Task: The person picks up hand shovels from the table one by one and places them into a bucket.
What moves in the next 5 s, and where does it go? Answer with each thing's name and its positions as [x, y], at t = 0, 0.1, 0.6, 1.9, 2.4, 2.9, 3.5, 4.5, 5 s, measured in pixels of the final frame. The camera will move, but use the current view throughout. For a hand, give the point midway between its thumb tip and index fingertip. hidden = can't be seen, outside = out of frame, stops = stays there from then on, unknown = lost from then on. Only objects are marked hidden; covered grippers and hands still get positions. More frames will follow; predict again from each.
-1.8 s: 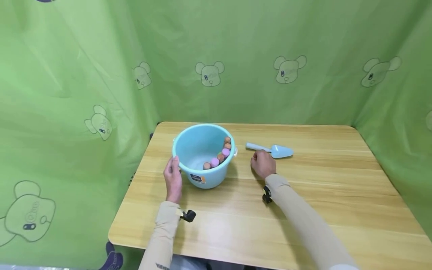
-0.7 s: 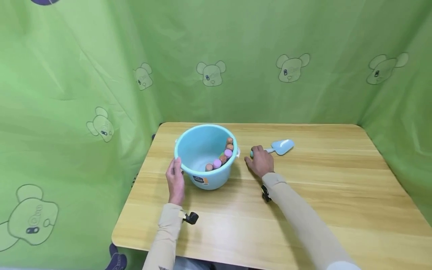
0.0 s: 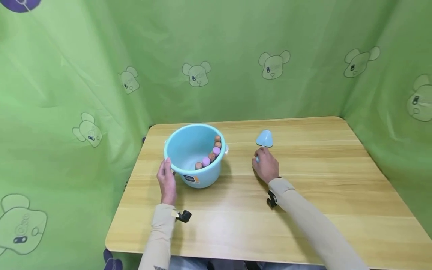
light blue hand shovel: [263, 146] [264, 145] [268, 146] [279, 151] [281, 154] [283, 156] [284, 153] [280, 149] [281, 149]
right hand: [264, 157] [267, 156] [281, 157] [306, 151] [309, 153] [312, 155] [315, 153] [313, 149] [313, 148]

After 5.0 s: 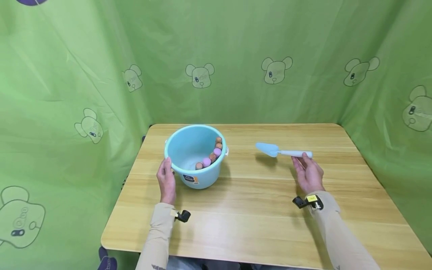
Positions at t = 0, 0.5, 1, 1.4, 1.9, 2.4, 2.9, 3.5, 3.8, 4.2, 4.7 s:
light blue hand shovel: [280, 152] [282, 151] [281, 150] [280, 149] [280, 149] [278, 148] [277, 148] [276, 146] [275, 145] [273, 143] [268, 140]
right hand: [312, 153] [313, 152] [314, 151] [314, 150] [313, 150] [311, 149] [311, 148] [310, 147] [309, 146] [307, 144] [303, 140]

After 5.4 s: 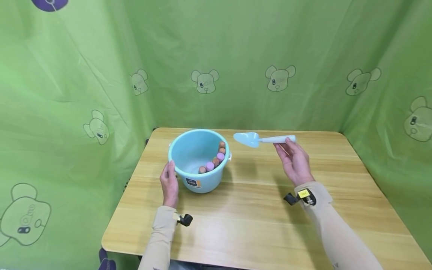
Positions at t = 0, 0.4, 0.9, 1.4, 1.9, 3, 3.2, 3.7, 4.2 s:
light blue hand shovel: [261, 140] [255, 138] [245, 138] [238, 136] [232, 134] [218, 141] [217, 145] [215, 149] hidden
right hand: [295, 139] [287, 135] [277, 133] [269, 131] [261, 129] [242, 128] [237, 131] [230, 137] unknown

